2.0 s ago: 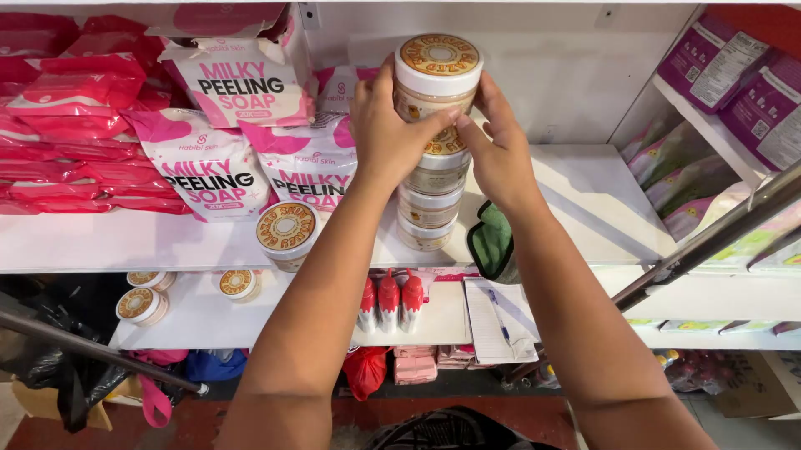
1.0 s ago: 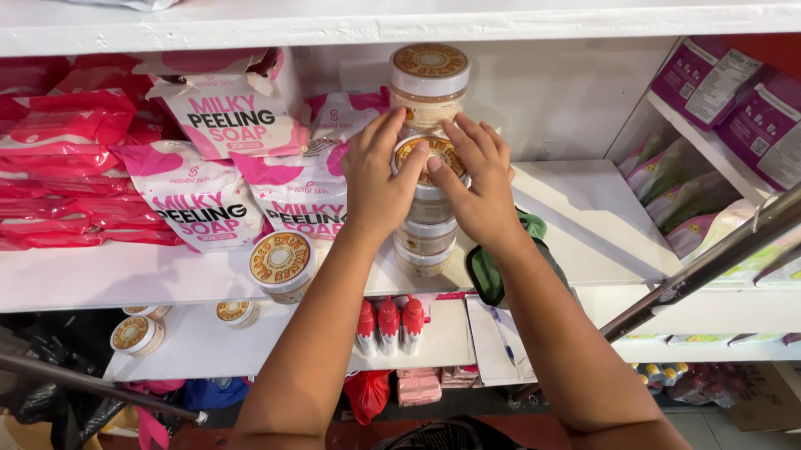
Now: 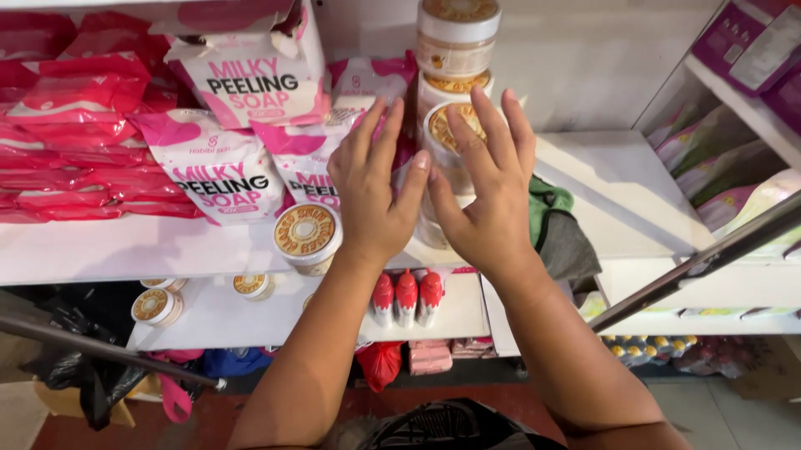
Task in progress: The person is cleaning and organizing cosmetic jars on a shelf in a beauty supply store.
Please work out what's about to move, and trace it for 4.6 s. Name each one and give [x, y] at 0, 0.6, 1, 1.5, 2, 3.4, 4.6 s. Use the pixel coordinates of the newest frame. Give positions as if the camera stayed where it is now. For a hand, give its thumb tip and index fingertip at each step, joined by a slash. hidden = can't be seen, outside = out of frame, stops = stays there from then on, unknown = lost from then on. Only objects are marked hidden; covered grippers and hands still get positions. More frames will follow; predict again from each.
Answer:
cream jar with orange-patterned lid: [309, 238] [308, 236] [308, 232] [323, 235] [407, 235] [557, 229] [580, 278]
green and gray cloth: [558, 231] [558, 231] [558, 231] [558, 231] [558, 231] [599, 221] [586, 220]
left hand: [424, 160]/[396, 103] [333, 230]/[304, 192] [323, 247]/[303, 213] [344, 261]/[300, 210] [430, 274]/[404, 205] [576, 252]/[531, 206] [558, 288]/[568, 236]
right hand: [438, 174]/[450, 115] [328, 254]/[327, 205] [318, 269]/[315, 221] [324, 267]/[326, 224] [408, 272]/[414, 225] [617, 225]/[611, 211] [624, 222]/[589, 210]

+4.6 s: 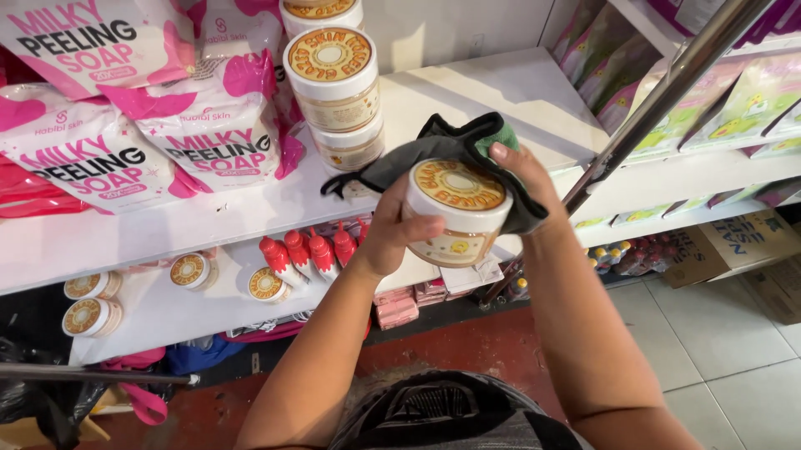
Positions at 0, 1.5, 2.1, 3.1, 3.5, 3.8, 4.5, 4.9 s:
cream jar with orange-patterned lid: [457, 210] [453, 153] [431, 191] [404, 161] [415, 136] [359, 86] [314, 20] [307, 10]
green and gray cloth: [466, 153] [516, 142] [510, 121] [461, 146] stops
left hand: [437, 224]/[450, 172] [424, 164]/[459, 135] [402, 211]/[422, 159] [349, 157]/[421, 143] [409, 196]/[347, 124] [397, 155]/[294, 78] [350, 75]/[260, 29] [342, 107]/[299, 52]
right hand: [497, 148]/[469, 142] [513, 158]/[536, 125] [523, 110]/[524, 88] [420, 224]/[438, 143] [424, 198]/[458, 103] [384, 150]/[409, 55] [361, 130]/[360, 47] [351, 125]/[351, 49]

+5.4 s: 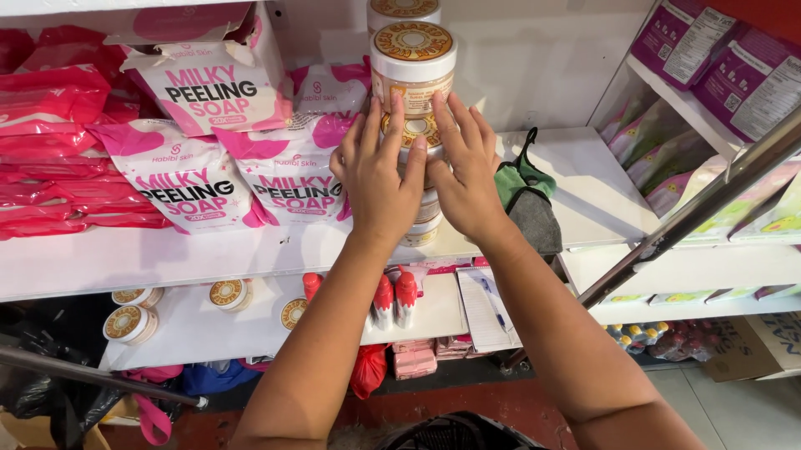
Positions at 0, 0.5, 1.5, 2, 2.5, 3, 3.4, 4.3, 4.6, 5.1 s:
cream jar with orange-patterned lid: [413, 67] [413, 53] [412, 45] [398, 62] [398, 62] hidden hidden hidden hidden hidden
left hand: [423, 143]/[399, 96] [420, 121]/[399, 82] [421, 122]/[397, 71] [409, 130]/[390, 80] [352, 204]/[347, 155] [337, 250]/[333, 202] [355, 289]/[346, 243] [248, 277]/[240, 235] [222, 303]/[214, 265] [250, 360]/[243, 319]
right hand: [435, 164]/[435, 100] [436, 138]/[434, 85] [433, 133]/[433, 74] [433, 137]/[443, 79] [393, 230]/[393, 173] [376, 264]/[375, 211] [383, 286]/[378, 232] [283, 277]/[273, 230] [263, 302]/[254, 254] [280, 352]/[267, 304]

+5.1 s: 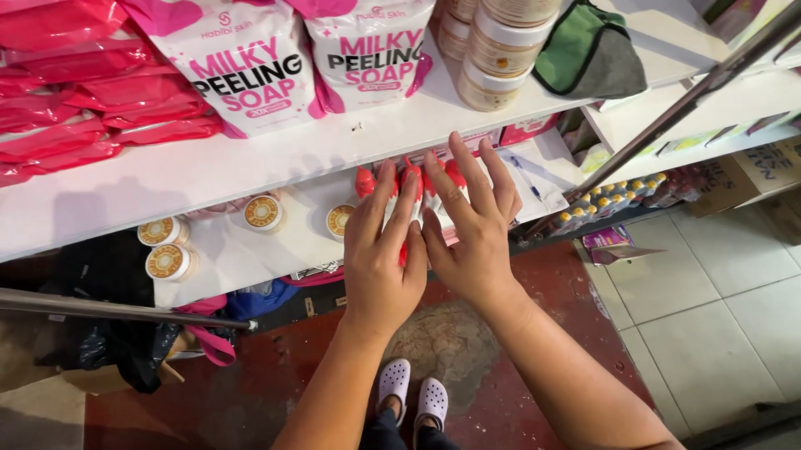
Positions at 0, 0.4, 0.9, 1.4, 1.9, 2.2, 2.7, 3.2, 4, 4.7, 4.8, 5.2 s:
cream jar with orange-patterned lid: [264, 212] [264, 212] [264, 212] [264, 212] [264, 212] [264, 212] [264, 212] [264, 212] [290, 199] [307, 217] stops
cream jar with orange-patterned lid: [170, 262] [170, 262] [170, 262] [170, 262] [170, 262] [170, 262] [170, 262] [170, 262] [170, 262] [170, 262] [170, 262] [168, 244]
left hand: [412, 224]/[413, 174] [446, 250]/[451, 204] [329, 279]/[315, 234] [277, 288]/[238, 249] [293, 275]/[251, 247] [307, 263]/[273, 235] [298, 240]/[267, 215] [299, 238]/[265, 206] [306, 242]/[270, 206] [220, 263]/[175, 248] [202, 261]/[154, 249] [179, 249]/[137, 240]
right hand: [431, 217]/[428, 157] [462, 243]/[461, 190] [367, 274]/[345, 227] [311, 285]/[288, 249] [333, 268]/[315, 239] [343, 255]/[332, 228] [314, 250]/[299, 224] [302, 240]/[288, 202] [297, 247]/[290, 197] [252, 272]/[249, 231] [232, 278]/[223, 236] [193, 272]/[177, 233]

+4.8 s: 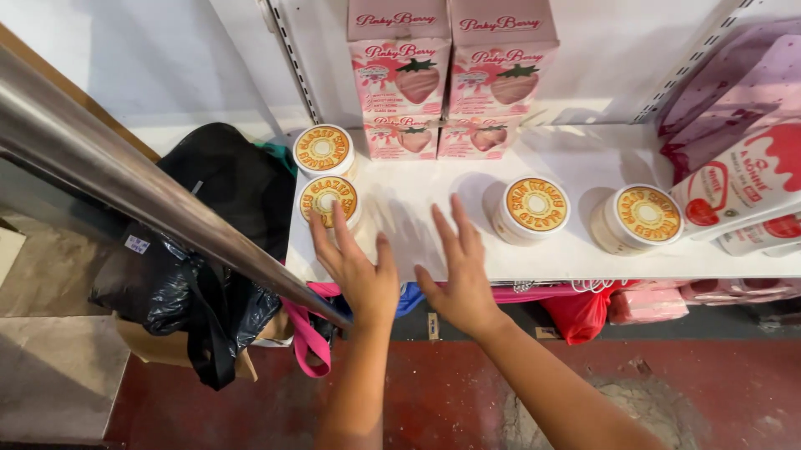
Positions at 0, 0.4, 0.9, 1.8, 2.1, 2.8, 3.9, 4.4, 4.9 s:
cream jar with orange-patterned lid: [330, 205] [329, 205] [377, 205] [410, 211] [435, 215] [623, 201] [665, 233] outside hidden
cream jar with orange-patterned lid: [325, 153] [325, 153] [325, 153] [337, 177] [378, 181] [482, 190] [510, 212] [502, 210] [502, 210]
left hand: [382, 238]/[333, 203] [344, 214]/[297, 189] [374, 202]/[338, 165] [369, 203]/[360, 165] [402, 211]/[401, 176] [524, 213]/[484, 179] [568, 246]/[561, 196] [735, 263]/[723, 160] outside
right hand: [417, 272]/[436, 206] [359, 251]/[362, 188] [388, 213]/[388, 196] [403, 223]/[422, 199] [421, 250]/[441, 196] [564, 225]/[647, 184] [588, 255]/[677, 221] [702, 276]/outside outside

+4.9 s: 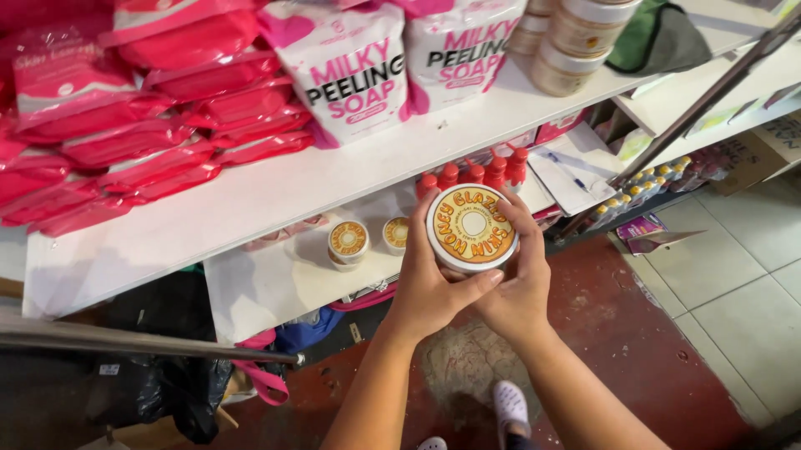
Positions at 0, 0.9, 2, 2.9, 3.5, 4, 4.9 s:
green and gray cloth: [658, 37] [658, 37] outside outside outside outside outside
cream jar with orange-patterned lid: [472, 230] [736, 52] [744, 14] outside outside outside outside
left hand: [496, 274]/[439, 189] outside/[723, 12] [787, 19]/outside outside outside outside outside
right hand: [447, 270]/[504, 205] [760, 81]/[763, 27] outside outside outside outside outside

